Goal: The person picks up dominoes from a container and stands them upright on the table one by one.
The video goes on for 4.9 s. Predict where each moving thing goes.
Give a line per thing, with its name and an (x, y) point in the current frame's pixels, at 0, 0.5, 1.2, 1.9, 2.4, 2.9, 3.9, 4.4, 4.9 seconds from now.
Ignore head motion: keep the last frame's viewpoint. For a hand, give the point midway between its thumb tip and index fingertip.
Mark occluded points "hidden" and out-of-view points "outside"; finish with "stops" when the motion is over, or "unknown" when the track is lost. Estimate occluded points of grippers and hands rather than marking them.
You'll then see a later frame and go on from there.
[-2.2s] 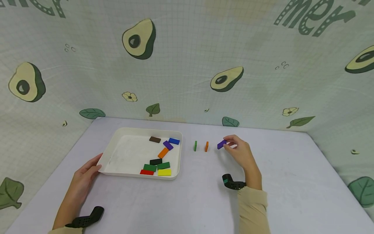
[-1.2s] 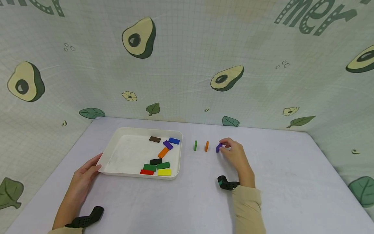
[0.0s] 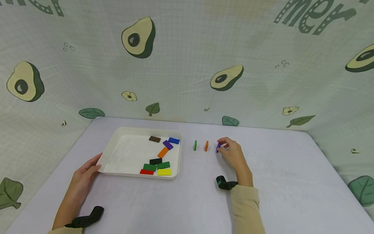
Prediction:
right hand: (220, 146) (220, 147) (220, 143) (210, 138) (197, 143) (176, 154) (161, 170) stops

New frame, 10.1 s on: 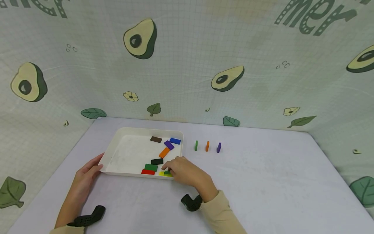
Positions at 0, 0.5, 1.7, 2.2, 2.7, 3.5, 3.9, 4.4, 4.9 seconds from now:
green domino: (168, 172) (171, 163) (208, 137) (224, 135) (233, 139) (233, 147) stops
right hand: (166, 174) (168, 166) (207, 138) (224, 137) (234, 140) (235, 147) (236, 147) stops

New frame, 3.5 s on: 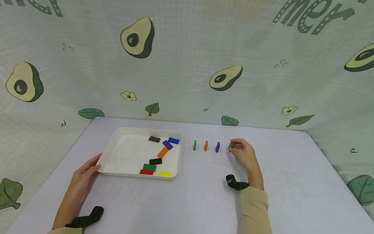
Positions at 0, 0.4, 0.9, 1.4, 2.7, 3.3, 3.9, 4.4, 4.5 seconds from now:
right hand: (234, 146) (234, 147) (233, 148) (233, 149) (232, 148) (236, 140) (222, 136) (191, 148) (188, 150)

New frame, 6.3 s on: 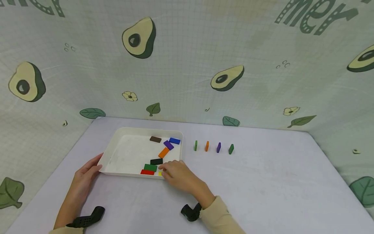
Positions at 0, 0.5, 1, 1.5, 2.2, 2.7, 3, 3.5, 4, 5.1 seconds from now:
yellow domino: (161, 174) (161, 174) (161, 175) (161, 175) (162, 175) (162, 176) (162, 177) (163, 177) (167, 173) (177, 167)
right hand: (160, 174) (161, 174) (161, 175) (160, 176) (160, 177) (162, 181) (162, 181) (162, 182) (165, 174) (178, 167)

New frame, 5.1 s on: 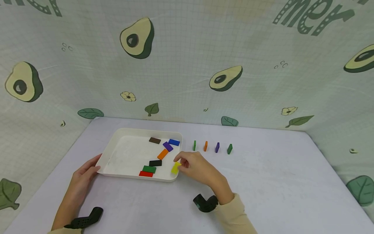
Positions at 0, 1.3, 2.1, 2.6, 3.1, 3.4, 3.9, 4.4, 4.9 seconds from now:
yellow domino: (176, 168) (207, 146) (234, 140) (243, 141) (244, 144) (244, 146) (243, 148) stops
right hand: (177, 167) (212, 148) (239, 141) (249, 141) (251, 144) (250, 145) (249, 148) stops

